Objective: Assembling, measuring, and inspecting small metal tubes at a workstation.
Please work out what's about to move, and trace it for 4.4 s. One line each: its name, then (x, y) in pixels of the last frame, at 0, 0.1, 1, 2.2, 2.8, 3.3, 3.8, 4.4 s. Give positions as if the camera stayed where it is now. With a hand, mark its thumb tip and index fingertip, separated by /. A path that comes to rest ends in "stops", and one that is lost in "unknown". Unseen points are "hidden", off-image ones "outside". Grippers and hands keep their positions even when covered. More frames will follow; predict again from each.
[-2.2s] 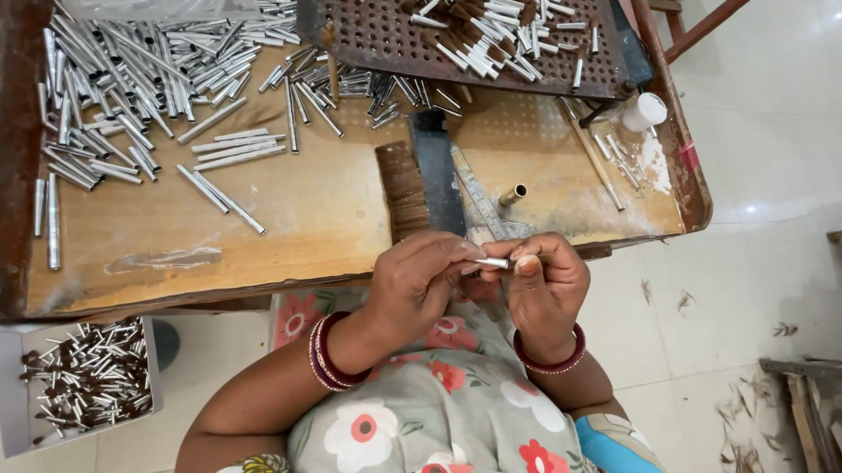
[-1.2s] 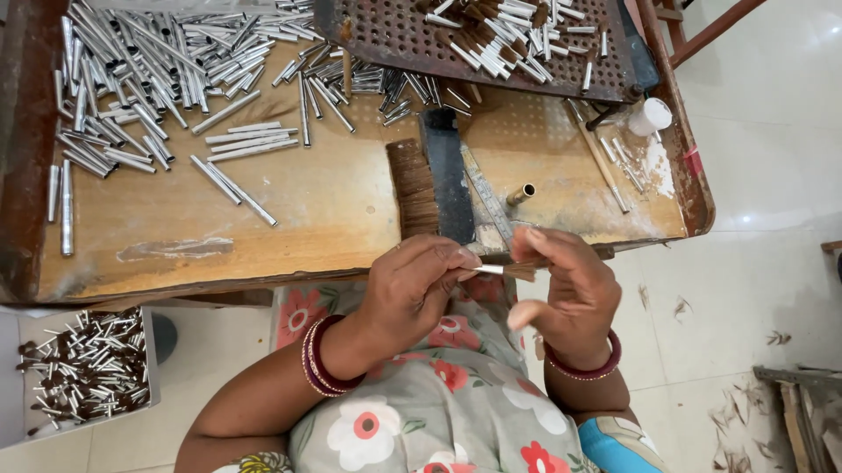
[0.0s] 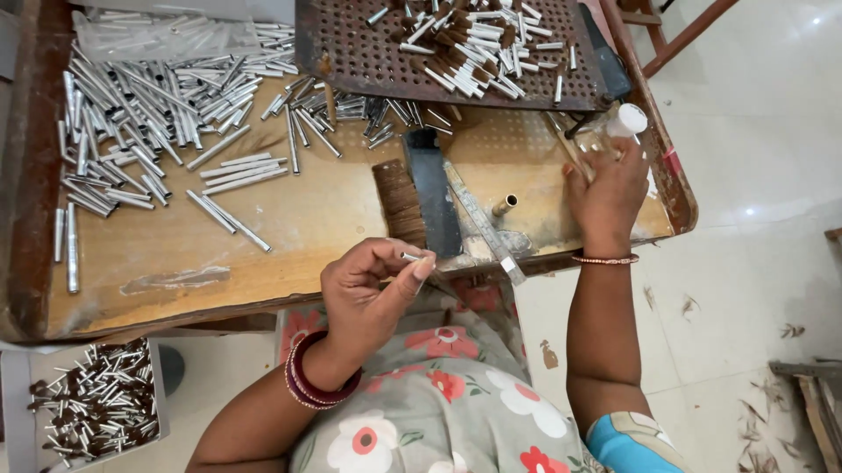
wooden stick tool with metal tips: (574, 152) (561, 161) (529, 213) (553, 178) stops
short silver tube with brown bristles: (413, 259) (405, 251) (405, 250) (456, 306) (483, 304) (529, 297) (530, 294) hidden
left hand: (422, 266)/(417, 259) (411, 261)/(409, 255) (412, 258)/(407, 254) (433, 278)/(439, 288) (474, 311)/(478, 309) (485, 342)/(477, 320) (491, 355)/(482, 331) (382, 258)/(377, 234)
right hand: (576, 164)/(586, 156) (567, 175)/(574, 171) (531, 227)/(533, 218) (465, 322)/(471, 303) (483, 332)/(497, 308) (537, 301)/(536, 294) (540, 301)/(536, 294) (512, 124)/(520, 103)

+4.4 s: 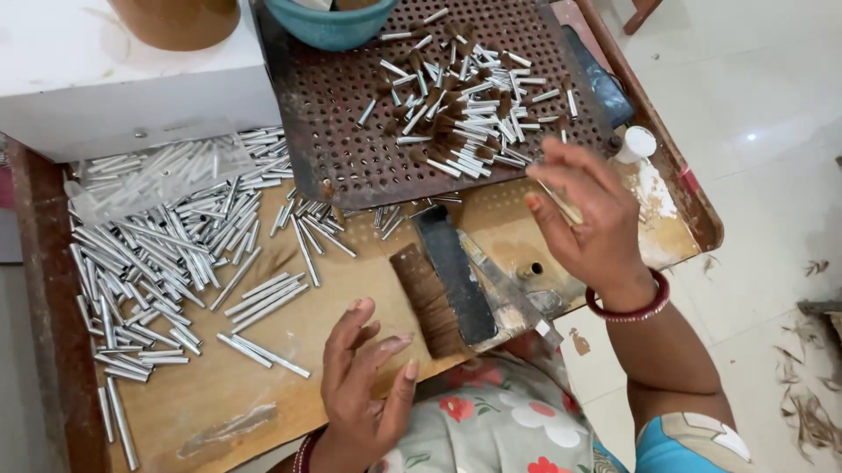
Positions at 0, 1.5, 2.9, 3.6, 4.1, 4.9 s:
small brass cylinder cup: (530, 272) (530, 272) (530, 272) (530, 272) (530, 272) (548, 268)
tuft of brown bristles: hidden (438, 348) (506, 371) (543, 266) (544, 263) (546, 259)
left hand: (408, 360)/(400, 337) (387, 348)/(344, 321) (508, 384)/(498, 392) (528, 273)/(541, 215) (548, 299)/(548, 228) (391, 319)/(376, 313)
right hand: (530, 193)/(537, 168) (451, 338)/(448, 326) (509, 377)/(512, 359) (550, 259)/(551, 260) (539, 326)/(555, 260) (521, 275)/(543, 264)

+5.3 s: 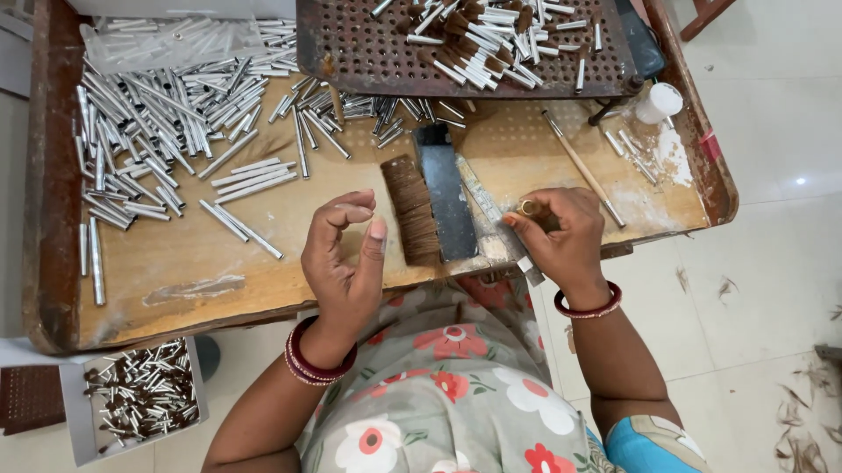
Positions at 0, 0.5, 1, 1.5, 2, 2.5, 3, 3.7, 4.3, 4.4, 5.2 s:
wooden stick tool with metal tips: (583, 168) (583, 168) (583, 168) (583, 168) (583, 168) (583, 168) (583, 168) (583, 168) (583, 168) (583, 168) (535, 232)
small brass cylinder cup: (525, 209) (525, 205) (508, 204) stops
short silver tube: hidden hidden hidden hidden hidden hidden (481, 263) (477, 267) (471, 268) (477, 271) (403, 218)
tuft of brown bristles: (528, 206) (527, 202) (537, 212) (503, 256) (497, 268) (535, 255) (503, 262) (494, 267) (492, 266) (495, 268) hidden
left hand: (378, 224)/(366, 218) (379, 227)/(364, 217) (453, 241)/(440, 218) (492, 253)/(492, 264) (474, 245)/(469, 241) (270, 101)/(267, 86) (466, 270)/(471, 254) (465, 271)/(466, 255) (465, 274)/(466, 261) (471, 278)/(469, 264) (403, 227)/(408, 215)
right hand: (505, 217)/(528, 205) (507, 218)/(530, 198) (559, 204)/(556, 211) (532, 271)/(524, 253) (516, 265)/(524, 254) (550, 252)/(553, 240) (526, 260)/(515, 253) (487, 276)/(496, 255) (499, 330)/(504, 246) (504, 341)/(511, 246) (532, 233)/(545, 225)

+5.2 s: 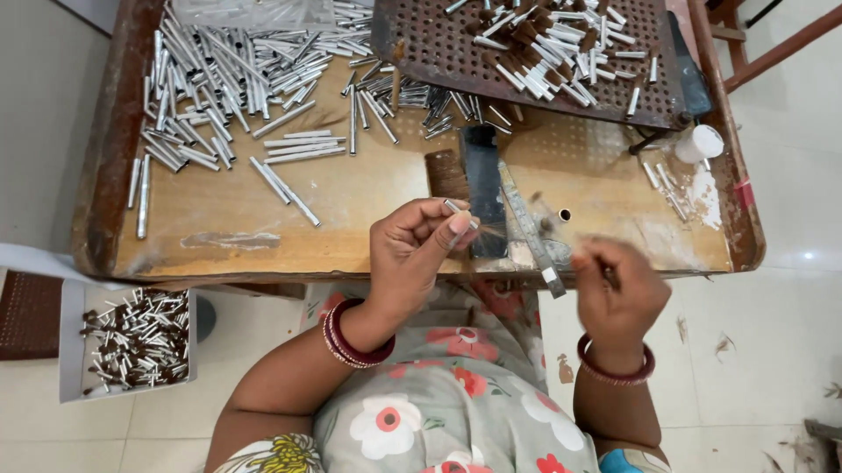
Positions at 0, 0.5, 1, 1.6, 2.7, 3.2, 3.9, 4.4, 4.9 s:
wooden stick tool with metal tips: (579, 250) (525, 259) (642, 216) stops
short silver tube: (459, 213) (469, 220) (519, 265) (516, 292) (528, 294) (570, 310) (603, 169) hidden hidden
tuft of brown bristles: hidden hidden (512, 264) hidden hidden (561, 294) (585, 152) hidden hidden
left hand: (458, 221)/(463, 211) (466, 225)/(466, 221) (524, 280)/(511, 270) (505, 270)/(504, 272) (527, 293)/(523, 293) (517, 342)/(511, 317) (504, 293)/(502, 285) (489, 263)/(465, 187) (440, 255)/(434, 215)
right hand: (577, 249)/(592, 244) (541, 271)/(554, 268) (527, 291)/(537, 264) (520, 307)/(526, 293) (514, 335)/(528, 316) (579, 318)/(574, 305) (623, 173)/(621, 171) (503, 255)/(509, 242) (463, 245)/(469, 239)

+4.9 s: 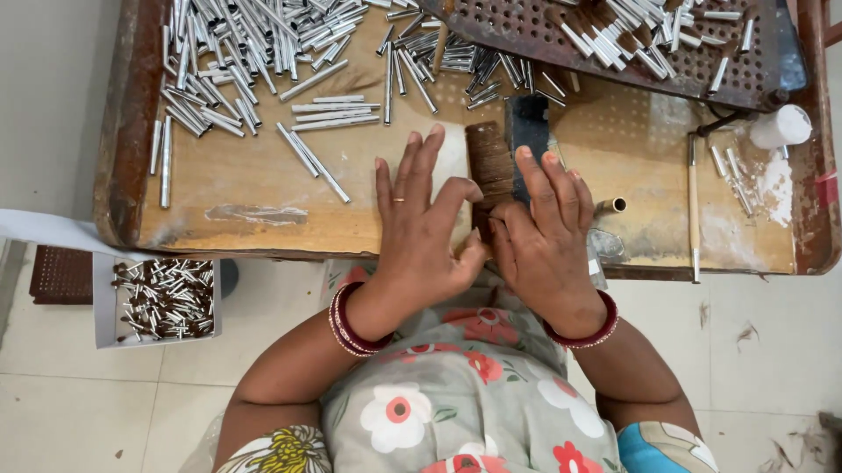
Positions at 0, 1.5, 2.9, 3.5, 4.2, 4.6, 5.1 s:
small brass cylinder cup: (610, 206) (610, 206) (610, 206) (621, 208) (626, 204) (625, 200) (621, 193)
tuft of brown bristles: (483, 226) (565, 241) (620, 210) (619, 206) (623, 200) (622, 197) (634, 218)
left hand: (469, 231)/(468, 188) (542, 228)/(529, 245) (588, 213)/(617, 131) (467, 175)/(460, 191) (474, 183)/(464, 178) (469, 178)/(455, 173) (555, 213)/(546, 192)
right hand: (494, 221)/(501, 215) (630, 237)/(672, 207) (577, 264)/(639, 196) (595, 212)/(616, 204) (592, 208)/(621, 206) (600, 204)/(625, 192) (656, 214)/(651, 214)

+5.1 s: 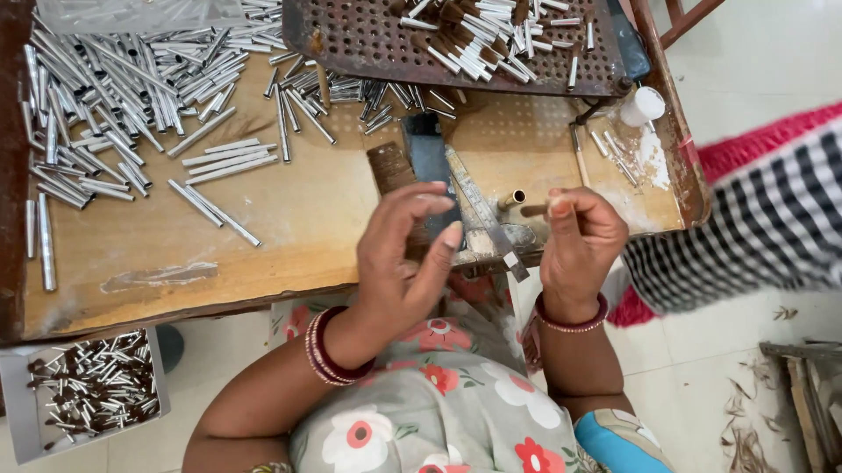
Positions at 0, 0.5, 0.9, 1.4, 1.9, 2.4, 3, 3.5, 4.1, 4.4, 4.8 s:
wooden stick tool with metal tips: (584, 176) (584, 176) (584, 176) (584, 176) (584, 176) (584, 176) (584, 176) (584, 176) (584, 176) (589, 164) (492, 262)
short silver tube: hidden hidden hidden hidden (407, 155) (487, 253) (484, 259) (483, 261) (474, 261) (420, 221) (408, 206)
tuft of brown bristles: (534, 210) (520, 248) (504, 248) (528, 244) (521, 251) (506, 254) (498, 260) (498, 261) hidden hidden hidden
left hand: (448, 224)/(435, 206) (501, 242)/(495, 254) (489, 243)/(486, 257) (219, 81)/(222, 73) (374, 183)/(419, 132) (467, 261)/(475, 241) (459, 263)/(470, 247) (466, 264)/(464, 254) (476, 275)/(475, 256) (424, 227)/(422, 221) (402, 212)/(406, 203)
right hand: (550, 202)/(549, 203) (536, 259)/(531, 234) (500, 248)/(510, 245) (554, 235)/(560, 223) (537, 242)/(539, 232) (525, 252)/(515, 244) (491, 271)/(500, 255) (502, 270)/(511, 248) (493, 283)/(496, 260) (586, 165)/(602, 163) (499, 261)/(512, 254)

